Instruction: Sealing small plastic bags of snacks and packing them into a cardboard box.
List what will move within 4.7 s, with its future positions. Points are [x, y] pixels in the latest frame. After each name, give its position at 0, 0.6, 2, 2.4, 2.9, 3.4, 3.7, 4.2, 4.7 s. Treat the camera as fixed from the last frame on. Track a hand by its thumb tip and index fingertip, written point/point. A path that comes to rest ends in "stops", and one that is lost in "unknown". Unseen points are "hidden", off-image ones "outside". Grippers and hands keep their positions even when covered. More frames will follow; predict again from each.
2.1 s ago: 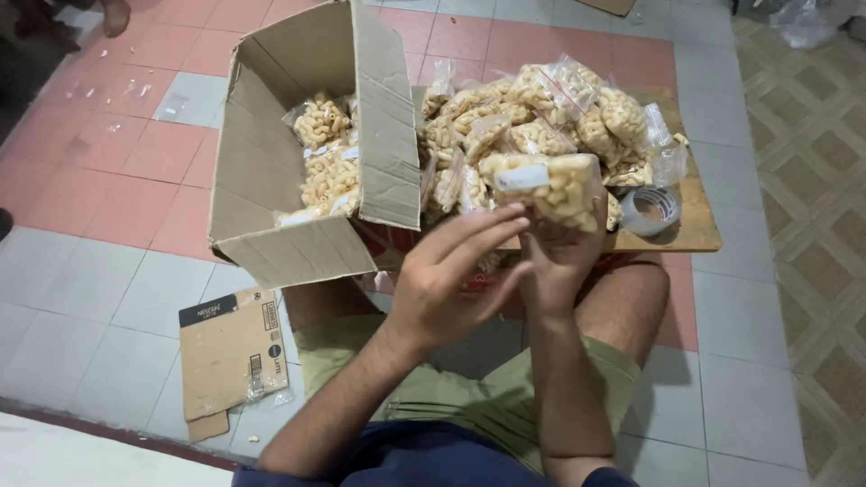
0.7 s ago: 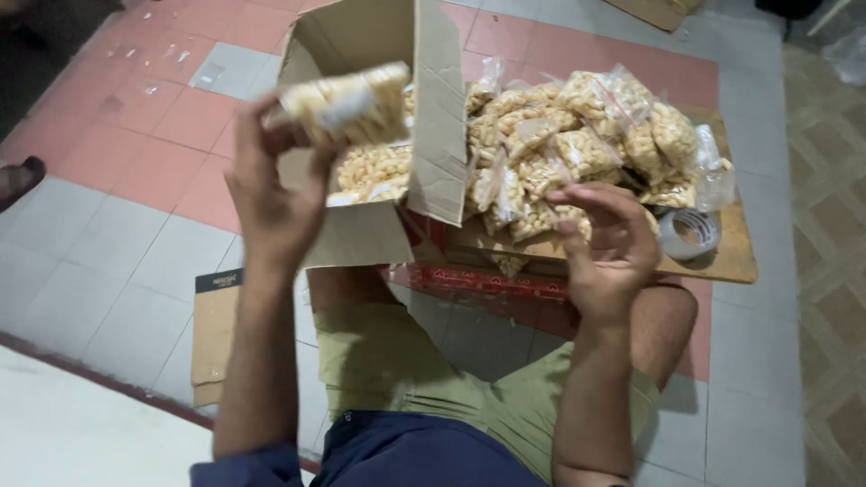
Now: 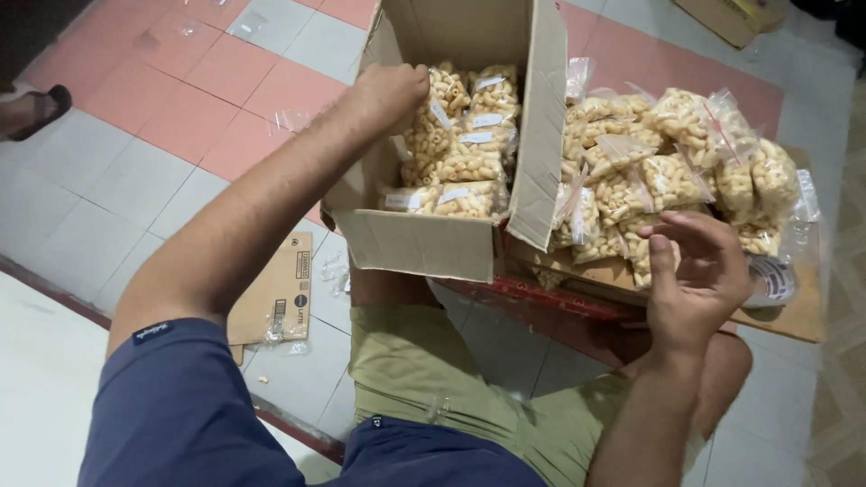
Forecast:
open cardboard box: [447, 142] [447, 142] [476, 133] [500, 142] [494, 137] [488, 137] [490, 127] [482, 143] [464, 137]
small clear snack bag: [582, 216] [582, 216] [582, 216] [582, 216] [579, 209] [587, 212] [694, 202] [672, 212] [686, 185]
left hand: [407, 111]/[411, 98] [386, 143]/[384, 114] [556, 216]/[525, 210] [547, 217]/[524, 213] [548, 217]/[525, 213] [533, 201]/[508, 206] [552, 208]/[515, 215] [557, 218]/[531, 214] [550, 220]/[526, 214]
right hand: [656, 230]/[674, 219] [629, 226]/[640, 219] [708, 252]/[718, 236] [550, 239]/[566, 197] [536, 225]/[553, 196] [585, 217]/[607, 187] [698, 199]/[804, 187] [678, 224]/[698, 210] [683, 196]/[688, 177]

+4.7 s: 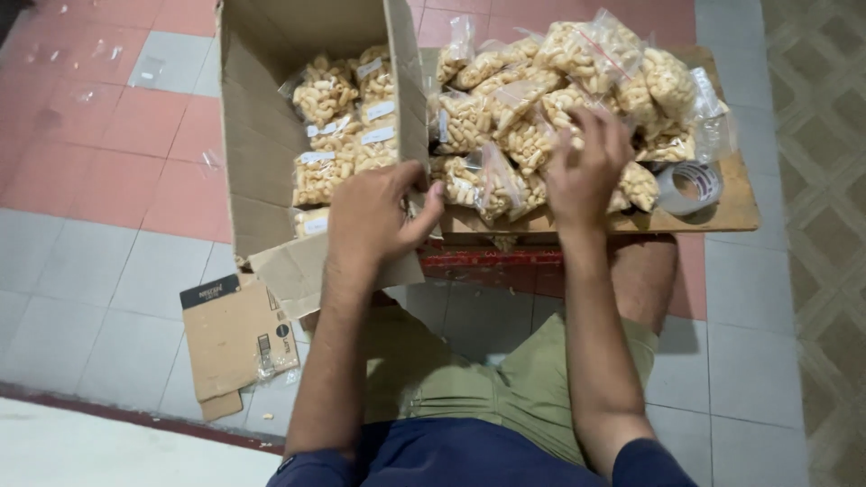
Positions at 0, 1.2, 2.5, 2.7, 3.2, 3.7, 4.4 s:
open cardboard box: [322, 138] [333, 124] [349, 128] stops
small clear snack bag: [571, 119] [555, 112] [549, 207] [559, 213] [558, 213] [573, 212] [585, 225]
left hand: [439, 194]/[420, 194] [444, 202]/[426, 194] [550, 219]/[531, 166] [557, 220]/[543, 175] [508, 216]/[540, 198] [513, 232]/[534, 244] [561, 256]/[502, 247]
right hand: [569, 131]/[567, 112] [617, 104]/[620, 102] [589, 174]/[578, 165] [616, 172]/[603, 158] [562, 216]/[576, 176] [610, 209]/[603, 217] [603, 243]/[637, 234]

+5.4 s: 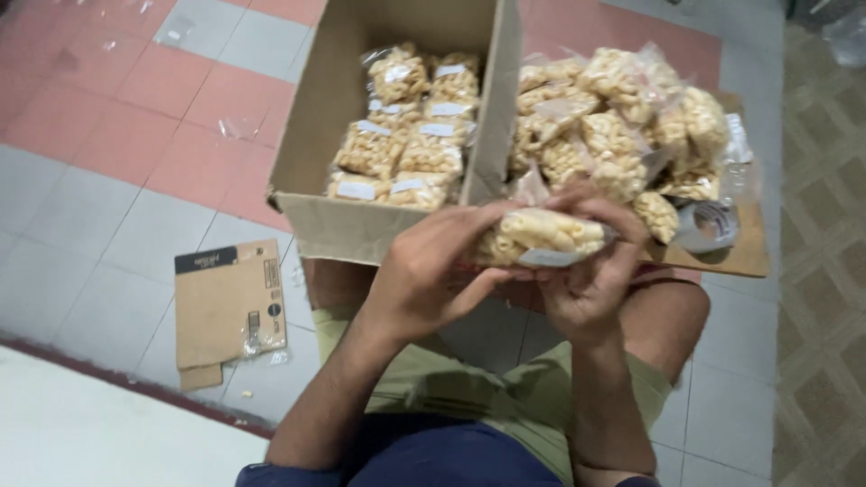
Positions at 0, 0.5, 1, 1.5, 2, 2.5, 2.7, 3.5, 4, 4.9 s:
open cardboard box: [395, 124] [403, 136] [403, 117] stops
small clear snack bag: [541, 239] [394, 59] [391, 87] [389, 106] stops
small clear snack bag: [614, 152] [614, 152] [614, 152] [614, 152] [614, 152] [665, 170] [694, 175] [662, 216] [665, 234] [649, 240]
left hand: [516, 267]/[513, 206] [417, 217]/[392, 195] [419, 220]/[397, 198] [423, 223]/[402, 197] [584, 265]/[570, 255] [622, 271]/[625, 266] [653, 242]/[642, 195] [662, 232]/[661, 197] [659, 238]/[655, 204] [621, 217]/[614, 219]
right hand: [544, 266]/[593, 201] [396, 73]/[387, 24] [386, 105]/[396, 90] [592, 112]/[593, 93] [648, 197]/[663, 169] [647, 196]/[685, 176] [671, 206]/[726, 200] [666, 216]/[670, 209] [659, 225]/[664, 220] [604, 270]/[813, 290]

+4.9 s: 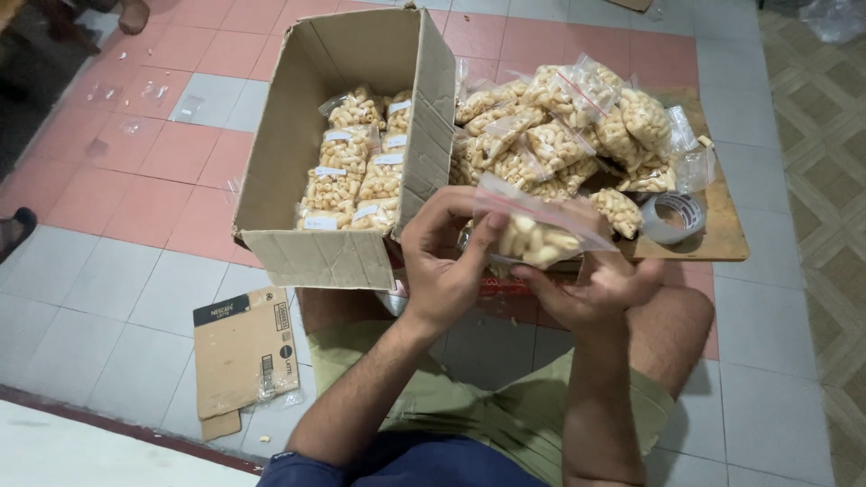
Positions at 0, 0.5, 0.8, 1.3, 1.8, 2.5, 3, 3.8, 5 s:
open cardboard box: [346, 152] [346, 152] [346, 152] [346, 152] [346, 152] [346, 152] [343, 144] [350, 144] [362, 141]
small clear snack bag: [539, 230] [522, 230] [513, 242] [536, 268] [565, 262] [363, 197] [388, 90] [400, 101] [400, 101]
small clear snack bag: [492, 209] [492, 209] [492, 209] [492, 209] [492, 209] [492, 209] [492, 209] [492, 209] [522, 195]
left hand: [499, 212]/[499, 215] [489, 221]/[498, 232] [475, 228]/[479, 255] [480, 249]/[524, 255] [534, 284]/[537, 239] [366, 271]/[336, 187] [377, 266]/[351, 226] [373, 262]/[358, 229] [377, 245]/[358, 230]
right hand: [519, 265]/[672, 254] [499, 264]/[539, 210] [495, 252]/[522, 227] [527, 264]/[558, 245] [542, 249]/[586, 235] [371, 235]/[370, 150] [404, 118]/[394, 68] [362, 100]/[350, 69] [545, 190]/[544, 190]

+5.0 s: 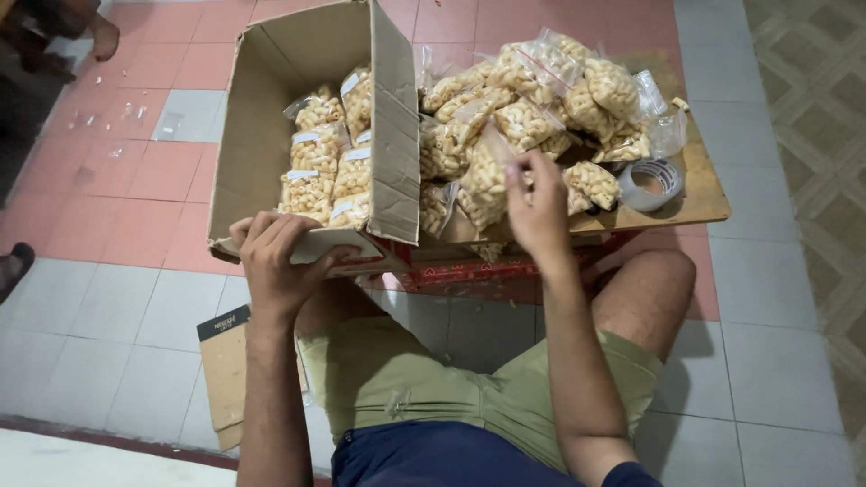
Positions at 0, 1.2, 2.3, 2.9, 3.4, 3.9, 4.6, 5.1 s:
small clear snack bag: [487, 179] [512, 268] [491, 191] [447, 224] [441, 271] [485, 276] [312, 122] [320, 89]
left hand: [344, 244]/[321, 231] [425, 254]/[432, 220] [477, 191]/[467, 172] [398, 219]/[379, 228] [408, 263]/[374, 244] [473, 319]/[452, 245] [309, 153]/[251, 99] [300, 88]/[267, 56]
right hand: [507, 171]/[507, 171] [563, 198]/[556, 177] [516, 184]/[508, 174] [433, 289]/[460, 202] [441, 298]/[457, 256] [498, 303]/[529, 250] [471, 241]/[489, 173] [490, 221]/[490, 170]

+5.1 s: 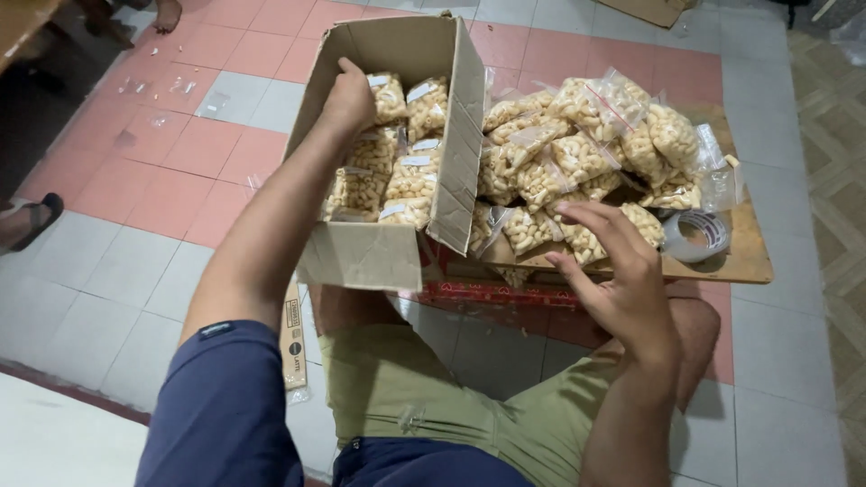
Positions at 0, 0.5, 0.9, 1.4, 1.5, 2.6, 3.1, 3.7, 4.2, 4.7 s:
small clear snack bag: [528, 230] [528, 230] [528, 230] [516, 232] [513, 230] [589, 220] [582, 236] [567, 256] [558, 253] [553, 248]
left hand: [362, 95]/[337, 60] [354, 94]/[359, 98] [467, 204]/[472, 203] [459, 192]/[453, 210] [460, 188]/[452, 207] [549, 208]/[530, 150] [575, 242]/[564, 197] [564, 246]/[561, 232] [552, 246]/[551, 216] [552, 250]/[545, 217]
right hand: [549, 258]/[560, 208] [573, 238]/[583, 204] [557, 233]/[552, 213] [488, 245]/[487, 231] [490, 239]/[488, 231] [602, 224]/[653, 192] [603, 238]/[632, 198] [610, 243]/[603, 240] [592, 230]/[587, 239] [581, 233]/[583, 222]

